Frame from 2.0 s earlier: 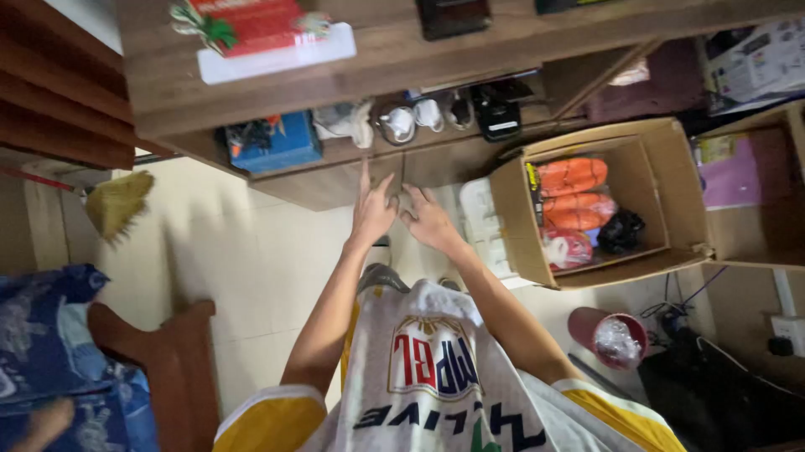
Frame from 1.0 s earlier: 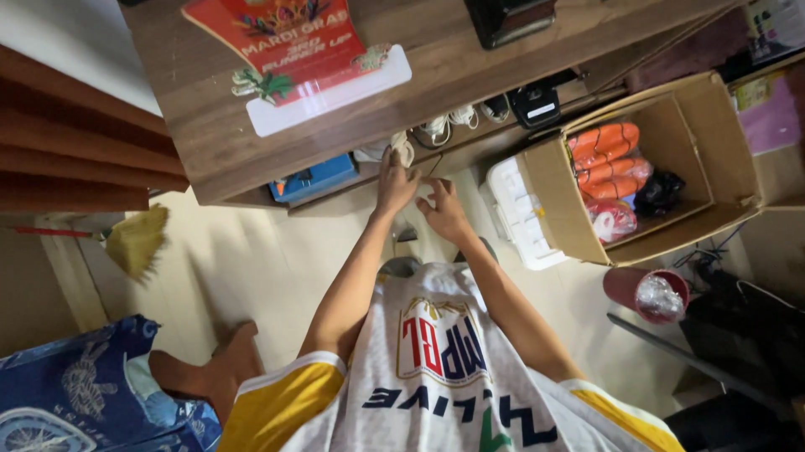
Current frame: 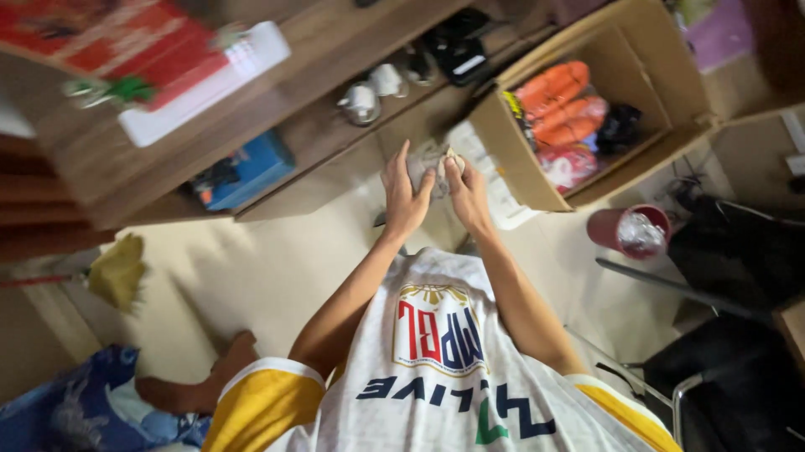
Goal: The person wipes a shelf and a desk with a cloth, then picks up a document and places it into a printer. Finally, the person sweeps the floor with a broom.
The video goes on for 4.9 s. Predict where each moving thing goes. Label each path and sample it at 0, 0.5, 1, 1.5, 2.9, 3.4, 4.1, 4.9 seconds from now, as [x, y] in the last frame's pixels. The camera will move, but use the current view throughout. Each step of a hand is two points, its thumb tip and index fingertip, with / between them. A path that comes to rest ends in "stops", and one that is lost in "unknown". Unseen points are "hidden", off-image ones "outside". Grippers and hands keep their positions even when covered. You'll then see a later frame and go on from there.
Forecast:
beige cloth: [438, 169] [656, 200] [754, 71] outside outside outside outside [758, 196]
clear acrylic trophy with white oval base: hidden hidden outside outside outside [746, 32] [703, 128] [609, 178]
left hand: [431, 171]/[406, 141] [582, 174]/[573, 187] [626, 101]/[628, 100] outside outside [766, 89]/[746, 47] [740, 169]/[728, 115] [628, 208]/[626, 164]
right hand: [449, 161]/[442, 170] [613, 175]/[602, 184] [623, 116]/[667, 77] outside outside outside [742, 103]/[748, 82] [652, 163]/[663, 153]

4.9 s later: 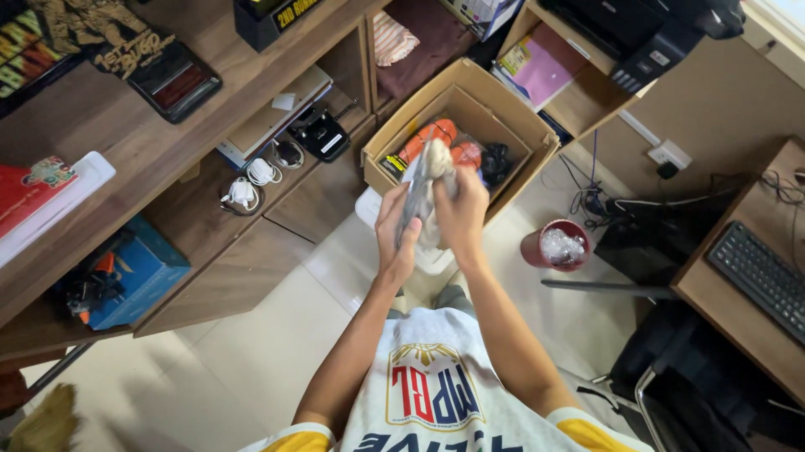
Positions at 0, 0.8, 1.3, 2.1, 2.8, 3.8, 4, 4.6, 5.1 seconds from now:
beige cloth: [435, 182] [490, 229] [452, 245] [468, 200] [469, 221] [441, 262] [447, 277] [463, 270] [479, 231]
clear acrylic trophy with white oval base: [415, 201] [433, 207] [432, 196] [444, 238] [442, 241] [424, 223] [442, 239] [429, 256] [437, 249]
left hand: [417, 221]/[414, 186] [413, 224]/[416, 209] [422, 181]/[410, 160] [450, 195]/[467, 189] [445, 195]/[472, 203] [410, 186]/[434, 186] [425, 197]/[450, 197] [437, 212]/[458, 211] [441, 212]/[460, 210]
right hand: [440, 180]/[445, 170] [490, 204]/[481, 202] [468, 234]/[468, 220] [468, 213]/[474, 187] [470, 240]/[468, 210] [434, 266]/[438, 243] [444, 258]/[450, 222] [450, 237]/[447, 225] [495, 223]/[491, 216]

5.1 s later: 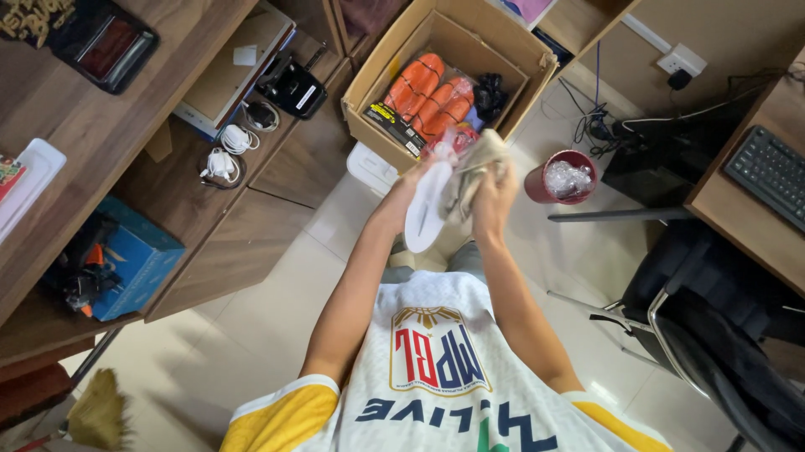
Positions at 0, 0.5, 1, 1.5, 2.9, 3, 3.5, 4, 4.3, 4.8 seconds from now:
beige cloth: [473, 173] [438, 214] [451, 204] [492, 171] [434, 175] [451, 156] [505, 135] [432, 143] [456, 117] [437, 144]
clear acrylic trophy with white oval base: [430, 198] [420, 158] [418, 162] [448, 167] [436, 129] [440, 130] [418, 123] [418, 100] [433, 134] [410, 120]
left hand: [429, 158]/[450, 153] [381, 149]/[398, 134] [373, 165]/[377, 152] [425, 201]/[426, 162] [427, 151]/[420, 156] [429, 156]/[421, 156] [408, 150]/[410, 145] [373, 150]/[412, 137] [395, 160]/[422, 162] [361, 154]/[400, 144]
right hand: [489, 162]/[484, 155] [437, 216]/[436, 194] [452, 199]/[450, 179] [491, 167]/[489, 155] [439, 182]/[429, 158] [455, 170]/[444, 151] [525, 138]/[531, 118] [421, 193]/[398, 143] [462, 125]/[468, 92] [458, 157]/[449, 132]

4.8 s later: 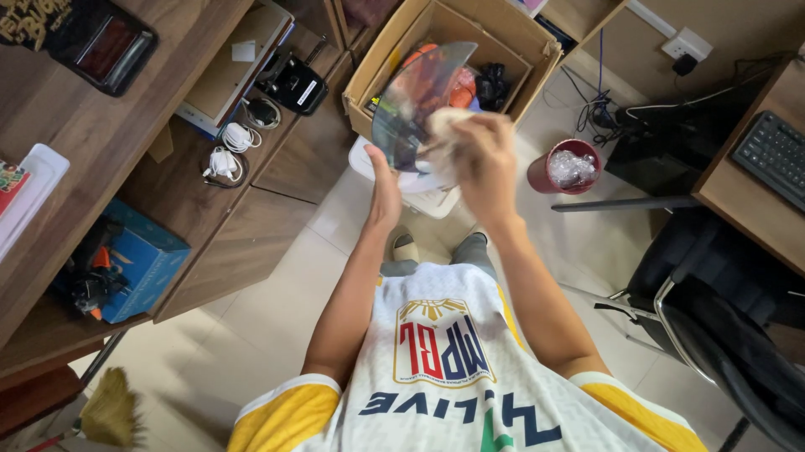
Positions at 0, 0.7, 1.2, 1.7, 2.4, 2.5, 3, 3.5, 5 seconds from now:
beige cloth: [445, 138] [465, 155] [425, 162] [415, 154] [507, 119] [497, 103] outside outside outside
clear acrylic trophy with white oval base: [415, 113] [458, 125] [385, 164] [404, 197] [442, 44] [440, 8] outside outside outside
left hand: [366, 149]/[404, 138] [402, 136]/[412, 125] [419, 142]/[434, 134] [418, 155]/[432, 145] [410, 18]/[425, 10] outside outside outside outside
right hand: [466, 151]/[457, 126] [467, 146]/[475, 130] [433, 181]/[421, 144] [426, 175]/[417, 149] [516, 55]/[496, 69] [498, 41]/[484, 51] outside outside outside

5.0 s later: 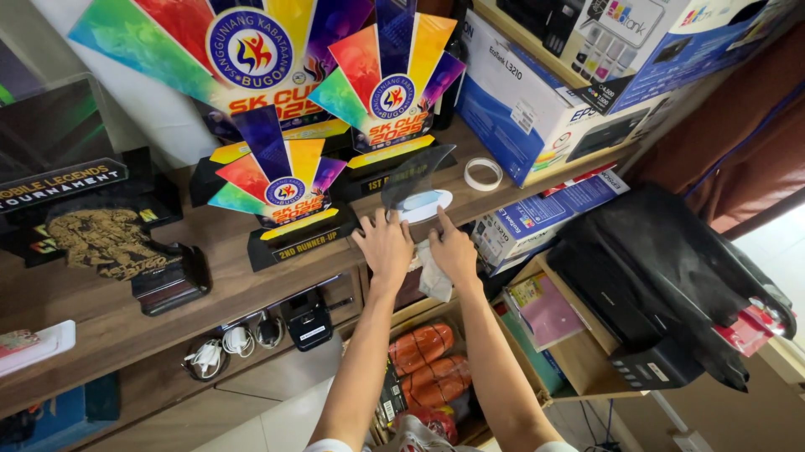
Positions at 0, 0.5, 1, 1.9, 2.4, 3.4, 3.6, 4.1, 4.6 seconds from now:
beige cloth: [434, 270] [430, 272] [435, 282] [422, 287] [428, 286] [422, 285] [424, 280] [400, 243] [287, 283]
left hand: [404, 223]/[395, 214] [403, 221]/[393, 211] [407, 223]/[387, 210] [405, 257]/[393, 226] [405, 268]/[400, 225] [405, 264]/[399, 224] [404, 268]/[396, 224] [363, 303]/[341, 274] [253, 335]/[235, 301]
right hand: [432, 232]/[440, 205] [431, 230]/[441, 202] [443, 239]/[469, 216] [421, 252]/[433, 218] [418, 253]/[430, 209] [417, 251]/[433, 209] [428, 246]/[446, 222] [391, 262]/[395, 237] [278, 314]/[281, 294]

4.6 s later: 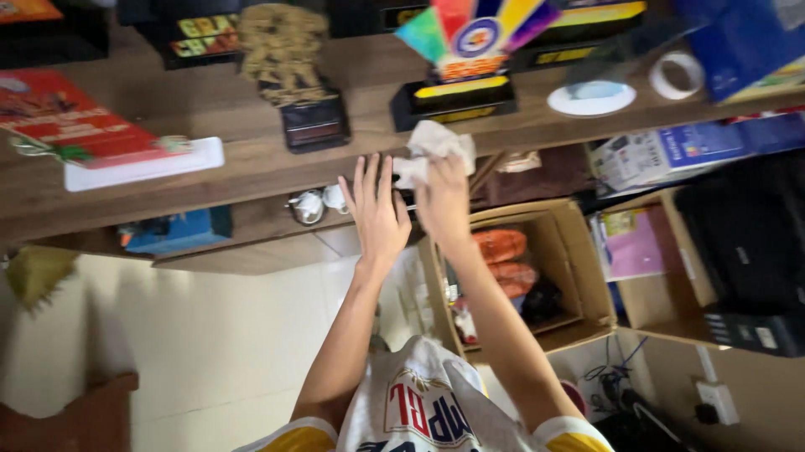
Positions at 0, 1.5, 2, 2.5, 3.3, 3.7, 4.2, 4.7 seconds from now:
beige cloth: [434, 151] [209, 229] [57, 167] [12, 137] [130, 184] [142, 189] [96, 198] [142, 223]
left hand: [395, 197]/[388, 157] [160, 246]/[156, 223] [3, 155]/[11, 118] [24, 159]/[37, 146] [31, 178]/outside [47, 185]/outside [56, 186]/[21, 123] [40, 259]/outside
right hand: [418, 181]/[426, 161] [235, 233]/[254, 211] [33, 195]/[110, 167] [1, 146]/[56, 119] [116, 189]/[139, 178] [142, 203]/[155, 183] [100, 216]/[101, 182] [143, 237]/[149, 216]

